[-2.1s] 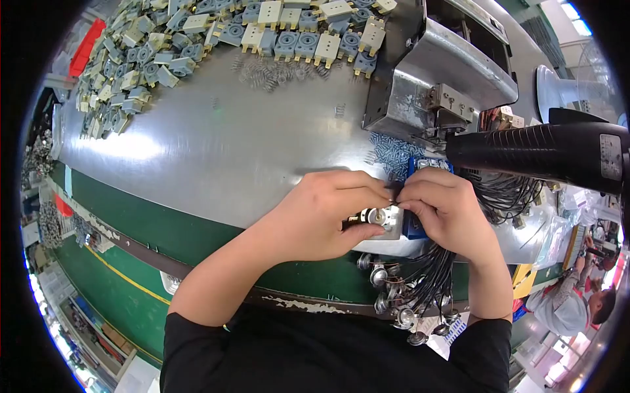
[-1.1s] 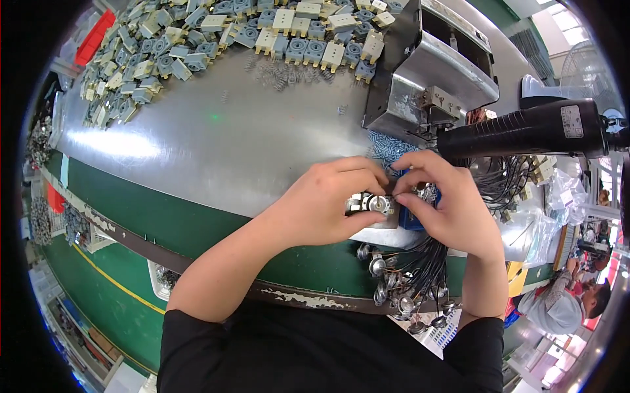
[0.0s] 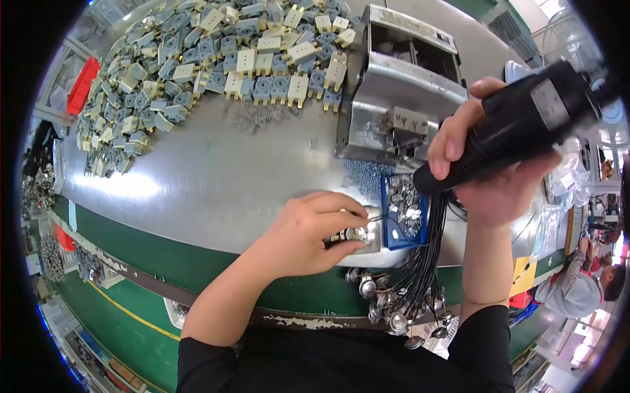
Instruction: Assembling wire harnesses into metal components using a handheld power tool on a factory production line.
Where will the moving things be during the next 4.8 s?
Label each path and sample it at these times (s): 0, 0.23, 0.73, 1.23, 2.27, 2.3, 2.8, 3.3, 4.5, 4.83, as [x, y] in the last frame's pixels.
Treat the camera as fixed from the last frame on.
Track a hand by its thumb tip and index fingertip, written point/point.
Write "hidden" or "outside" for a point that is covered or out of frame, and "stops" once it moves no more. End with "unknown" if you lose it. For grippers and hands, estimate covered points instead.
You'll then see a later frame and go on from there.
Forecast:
black electric screwdriver: [507, 128] [523, 100] [512, 90] [507, 112] [486, 217] [487, 217] [483, 224] [481, 245] [509, 93] [502, 97]
right hand: [576, 179]/[463, 70] [602, 150]/[497, 35] [589, 121]/[487, 33] [592, 155]/[475, 44] [536, 328]/[452, 130] [535, 328]/[452, 132] [528, 323]/[441, 155] [551, 319]/[470, 103] [587, 130]/[491, 31] [578, 135]/[481, 40]

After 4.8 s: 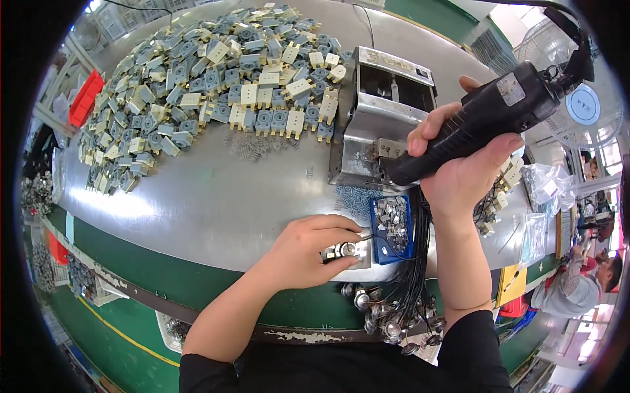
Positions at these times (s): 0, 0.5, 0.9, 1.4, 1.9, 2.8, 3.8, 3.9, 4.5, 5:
black electric screwdriver: [472, 123] [483, 164] [473, 178] [469, 185] [464, 189] [446, 229] [418, 155] [415, 157] [462, 139] [462, 139]
thermostat block with metal cap and black wire: [346, 250] [348, 244] [346, 247] [343, 247] [344, 248] [342, 249] [352, 260] [351, 259] [348, 251] [359, 261]
left hand: [354, 260]/[357, 241] [356, 252]/[355, 220] [357, 254]/[356, 245] [356, 254]/[349, 245] [358, 258]/[350, 241] [355, 258]/[351, 243] [355, 268]/[354, 255] [355, 267]/[352, 255] [350, 258]/[346, 243] [361, 287]/[349, 264]
right hand: [531, 146]/[454, 76] [554, 194]/[448, 91] [545, 226]/[423, 104] [531, 260]/[405, 111] [523, 256]/[397, 120] [486, 288]/[373, 166] [444, 197]/[404, 139] [413, 212]/[391, 182] [363, 261]/[359, 237] [382, 259]/[388, 244]

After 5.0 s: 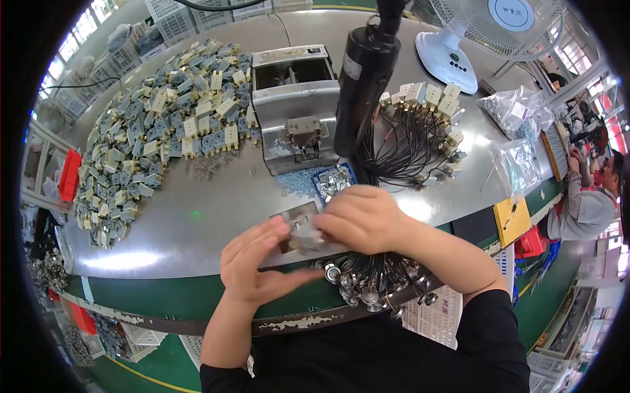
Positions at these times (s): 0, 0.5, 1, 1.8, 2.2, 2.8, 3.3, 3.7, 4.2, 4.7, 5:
left hand: [313, 257]/[281, 235] [347, 290]/[339, 278] [356, 293]/[349, 284] [365, 299]/[362, 276] [371, 274]/[364, 257] [356, 276]/[354, 264] [356, 280]/[359, 264] [357, 280]/[365, 267] [349, 270]/[353, 255] [356, 284]/[363, 273] [336, 277]/[348, 269]
right hand: [331, 227]/[326, 210] [459, 128]/[475, 123] [382, 202]/[388, 212] [385, 222]/[375, 219] [387, 235]/[383, 231] [366, 203]/[381, 205] [369, 201]/[381, 202] [370, 193]/[380, 210] [373, 235]/[382, 228] [373, 246]/[376, 231] [373, 252]/[377, 243]

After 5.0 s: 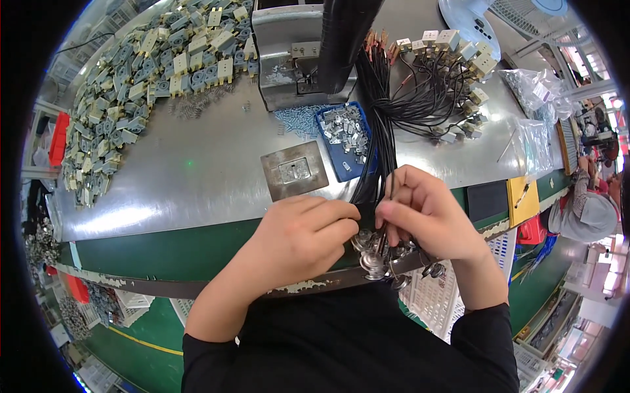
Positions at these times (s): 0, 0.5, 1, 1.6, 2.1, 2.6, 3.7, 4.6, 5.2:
black wire with round metal cap: hidden [333, 253] [272, 215] [291, 179] [307, 151] [296, 177] [320, 165] [278, 154] [281, 167]
left hand: [336, 235]/[351, 227] [355, 268]/[344, 242] [275, 223]/[270, 202] [284, 172]/[279, 160] [304, 165]/[315, 141] [293, 187]/[316, 158] [308, 173]/[320, 176] [283, 165]/[279, 148] [250, 167]/[246, 143]
right hand: [383, 208]/[388, 198] [378, 189]/[396, 186] [309, 206]/[294, 192] [339, 159]/[329, 150] [342, 160]/[336, 153] [321, 162]/[319, 157] [325, 152]/[321, 139] [313, 154]/[281, 135] [331, 181]/[293, 144]

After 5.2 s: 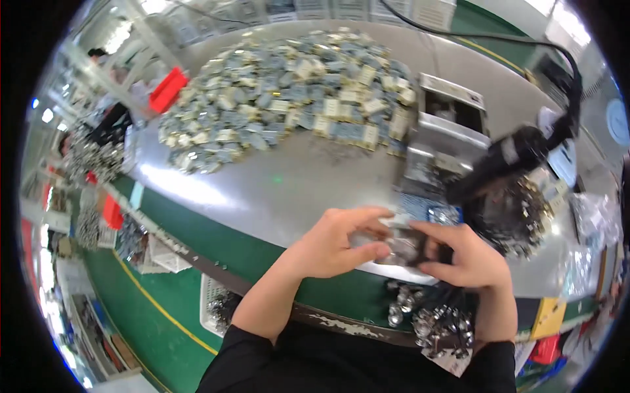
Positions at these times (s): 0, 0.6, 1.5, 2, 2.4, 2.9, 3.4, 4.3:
black wire with round metal cap: [402, 244] [438, 238] [484, 229] [490, 234] [487, 240] [468, 242] [436, 219] [404, 238]
grey and cream switch block: hidden [268, 163] [372, 228] [411, 250] [404, 248] [406, 249] [406, 247] [401, 244]
left hand: [382, 234]/[383, 213] [264, 168]/[264, 152] [360, 230]/[373, 197] [408, 260]/[417, 235] [400, 255]/[410, 236] [297, 163]/[291, 159] [399, 254]/[397, 241] [408, 257]/[410, 223]
right hand: [430, 266]/[416, 230] [447, 245]/[447, 234] [452, 241]/[456, 236] [451, 243]/[446, 235] [450, 244]/[444, 238] [454, 255]/[444, 253] [454, 235]/[443, 240] [428, 247]/[422, 237]

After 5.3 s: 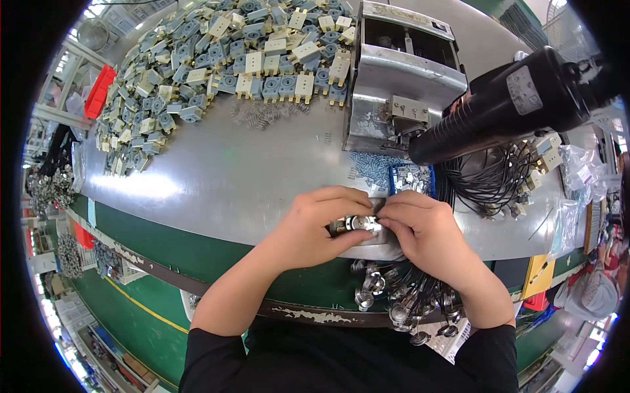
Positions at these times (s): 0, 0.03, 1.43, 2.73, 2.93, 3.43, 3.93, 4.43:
black electric screwdriver: [502, 106] [502, 106] [502, 106] [502, 106] [502, 106] [521, 70] [502, 65] [502, 84]
right hand: [389, 223]/[383, 215] [389, 223]/[383, 215] [401, 212]/[387, 199] [413, 217]/[419, 184] [533, 159]/[507, 92] [603, 110]/[488, 9] [585, 83]/[476, 13] [589, 113]/[462, 18]

